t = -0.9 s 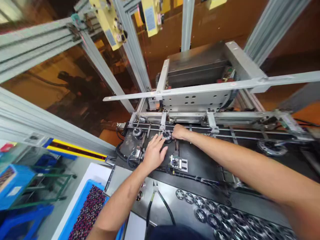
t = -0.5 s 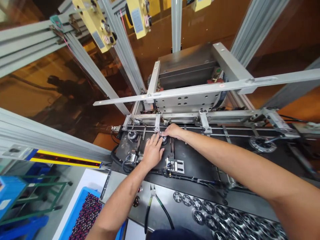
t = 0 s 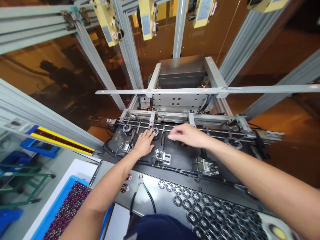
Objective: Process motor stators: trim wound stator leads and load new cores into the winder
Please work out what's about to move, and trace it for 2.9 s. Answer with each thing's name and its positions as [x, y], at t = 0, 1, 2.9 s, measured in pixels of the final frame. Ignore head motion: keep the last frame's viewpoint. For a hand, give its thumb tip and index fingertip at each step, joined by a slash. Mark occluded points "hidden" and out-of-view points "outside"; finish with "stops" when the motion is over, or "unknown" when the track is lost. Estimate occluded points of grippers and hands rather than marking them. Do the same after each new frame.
left hand: [152, 145]/[156, 133] [188, 148]/[189, 138] [219, 152]/[235, 145]

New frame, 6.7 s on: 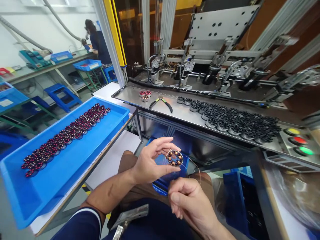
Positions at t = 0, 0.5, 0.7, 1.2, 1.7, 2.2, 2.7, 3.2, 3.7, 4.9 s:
copper-wound stator: [174, 158] [176, 168] [177, 168] [181, 169] [176, 162] [177, 169] [179, 172] [176, 166] [179, 172] [184, 179]
left hand: [181, 171]/[174, 139] [182, 181]/[179, 148] [182, 184]/[178, 147] [181, 179]/[180, 147] [184, 180]/[182, 157] [183, 177]/[183, 161] [184, 179]/[185, 163] [184, 178]/[179, 158] [183, 179]/[184, 163] [191, 197]/[190, 173]
right hand: [173, 193]/[173, 195] [182, 166]/[188, 184] [182, 179]/[192, 198] [186, 171]/[191, 177] [184, 167]/[187, 178] [189, 165]/[187, 173] [190, 167]/[190, 175] [186, 171]/[185, 173] [193, 172]/[190, 181] [192, 189]/[190, 180]

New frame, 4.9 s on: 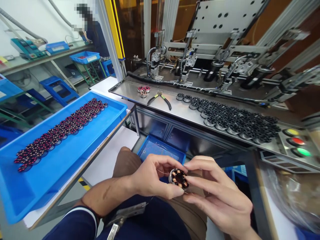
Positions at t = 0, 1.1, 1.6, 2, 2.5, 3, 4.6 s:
copper-wound stator: [178, 179] [182, 173] [186, 170] [188, 175] [188, 178] [187, 175] [187, 178]
left hand: [185, 197]/[186, 172] [190, 199]/[183, 156] [182, 178]/[186, 161] [170, 174]/[172, 159] [187, 184]/[185, 170] [187, 184]/[188, 169] [186, 187]/[186, 169]
right hand: [186, 189]/[185, 180] [195, 177]/[190, 181] [200, 173]/[195, 180] [202, 174]/[196, 183] [203, 181]/[197, 186] [193, 169]/[190, 184] [202, 189]/[210, 173]

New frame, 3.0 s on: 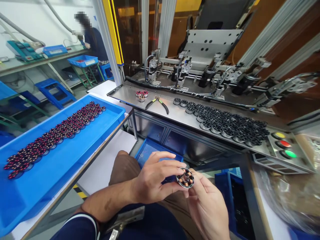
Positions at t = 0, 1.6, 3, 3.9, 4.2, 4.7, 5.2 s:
copper-wound stator: [185, 178] [185, 181] [168, 175] [172, 166] [170, 164] [170, 164] [167, 166]
left hand: [185, 187]/[186, 172] [184, 190]/[184, 173] [162, 149]/[177, 169] [174, 166]/[177, 158] [175, 168]/[174, 157] [176, 164]/[174, 158] [168, 157]/[171, 159]
right hand: [191, 172]/[188, 187] [199, 191]/[206, 175] [183, 173]/[177, 181] [176, 179]/[177, 178] [172, 171]/[169, 175] [177, 173]/[182, 174] [178, 182]/[179, 182]

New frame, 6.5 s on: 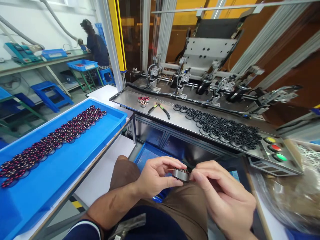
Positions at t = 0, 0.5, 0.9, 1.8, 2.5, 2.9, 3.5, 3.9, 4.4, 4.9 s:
copper-wound stator: [182, 174] [180, 177] [189, 179] [182, 185] [171, 181] [146, 161] [141, 158] [145, 159] [159, 165] [159, 166]
black and green wire cutters: [158, 109] [158, 109] [158, 109] [158, 109] [158, 109] [158, 106] [168, 109] [184, 178] [176, 192] [175, 189]
left hand: [186, 187]/[180, 168] [184, 185]/[177, 173] [182, 188]/[179, 171] [187, 198]/[186, 179] [174, 191]/[179, 170] [150, 170]/[149, 153] [143, 156]/[145, 149] [148, 155]/[150, 151] [164, 173]/[163, 157] [164, 173]/[163, 158]
right hand: [193, 169]/[192, 180] [203, 181]/[179, 184] [187, 180]/[194, 173] [191, 184]/[192, 201] [184, 170]/[185, 184] [151, 108]/[162, 102] [166, 112]/[168, 111] [174, 184]/[172, 167] [173, 202]/[169, 177] [174, 199]/[171, 177]

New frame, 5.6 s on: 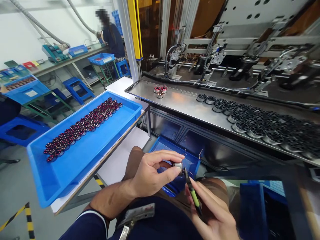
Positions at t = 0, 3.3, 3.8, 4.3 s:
copper-wound stator: [177, 167] [171, 157] [106, 137] [86, 133]
black and green wire cutters: [193, 191] hidden hidden [179, 97]
left hand: [181, 169]/[184, 162] [165, 167]/[166, 143] [110, 139]/[107, 130] [90, 130]/[88, 127]

